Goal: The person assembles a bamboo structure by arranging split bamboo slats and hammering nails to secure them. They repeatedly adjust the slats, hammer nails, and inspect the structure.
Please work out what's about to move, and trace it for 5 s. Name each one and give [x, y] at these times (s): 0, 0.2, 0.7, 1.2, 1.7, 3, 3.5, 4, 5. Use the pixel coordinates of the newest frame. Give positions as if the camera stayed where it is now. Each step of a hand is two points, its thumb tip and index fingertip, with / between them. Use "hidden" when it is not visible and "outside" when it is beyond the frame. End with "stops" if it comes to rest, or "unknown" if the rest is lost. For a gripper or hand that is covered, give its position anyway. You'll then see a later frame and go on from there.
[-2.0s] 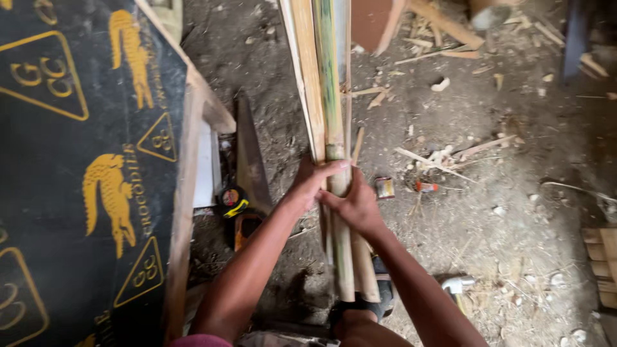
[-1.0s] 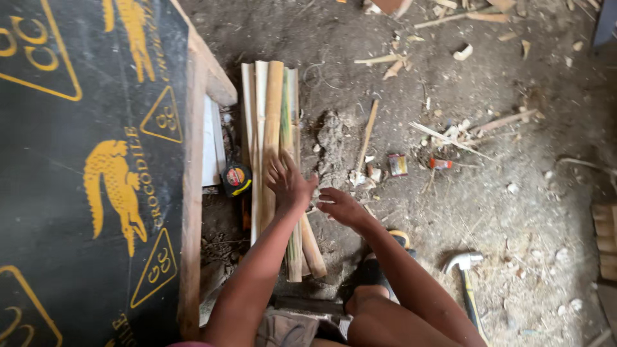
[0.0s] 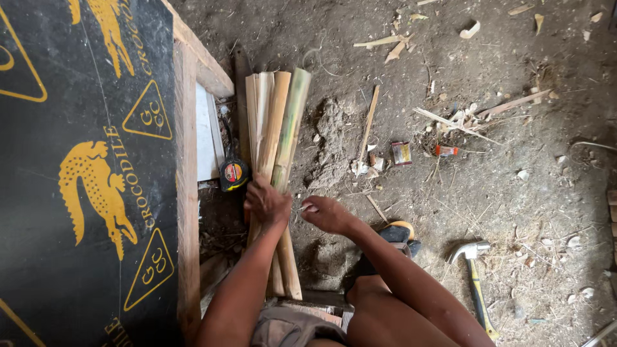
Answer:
bundle of split bamboo slats: [271, 178] [271, 183] [299, 178] stops
left hand: [288, 191]/[254, 174] [288, 193]/[254, 189] [325, 156]/[309, 146] [480, 115]/[483, 110] [592, 11]/outside outside [415, 11]/outside outside [533, 233]/[528, 232]
right hand: [303, 214]/[303, 205] [304, 214]/[304, 205] [344, 172]/[344, 162] [494, 131]/[492, 122] outside outside [427, 37]/outside [462, 60]/[475, 10] [583, 271]/[583, 261]

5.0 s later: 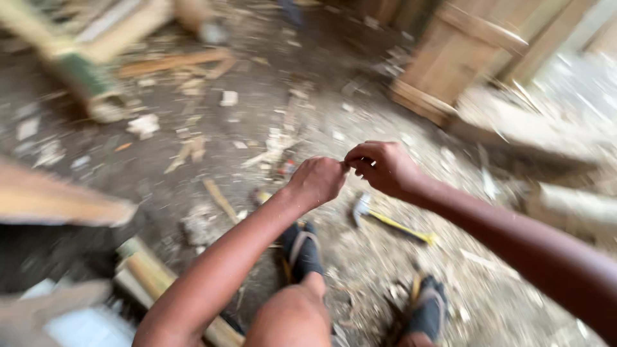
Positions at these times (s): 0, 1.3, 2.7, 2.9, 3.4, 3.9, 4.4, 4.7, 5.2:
claw hammer with yellow and black handle: [390, 222] outside outside stops
short flat bamboo piece: hidden outside outside outside outside outside outside outside [557, 324]
left hand: [339, 172]/[342, 172] outside outside outside outside outside outside outside [614, 318]/outside
right hand: [356, 164]/[350, 161] outside outside outside outside outside outside outside outside

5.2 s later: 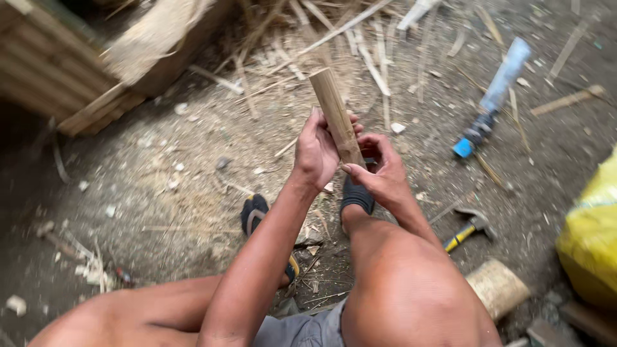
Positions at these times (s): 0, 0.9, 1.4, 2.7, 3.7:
short flat bamboo piece: [338, 120] [117, 244] [135, 247] [559, 307] hidden
left hand: [310, 108]/[342, 109] outside/[4, 278] outside/[23, 295] [565, 300]/[575, 299] [250, 134]/[265, 135]
right hand: [347, 168]/[357, 143] [100, 305]/[94, 295] [102, 295]/[102, 286] [532, 310]/[530, 315] [235, 150]/[234, 136]

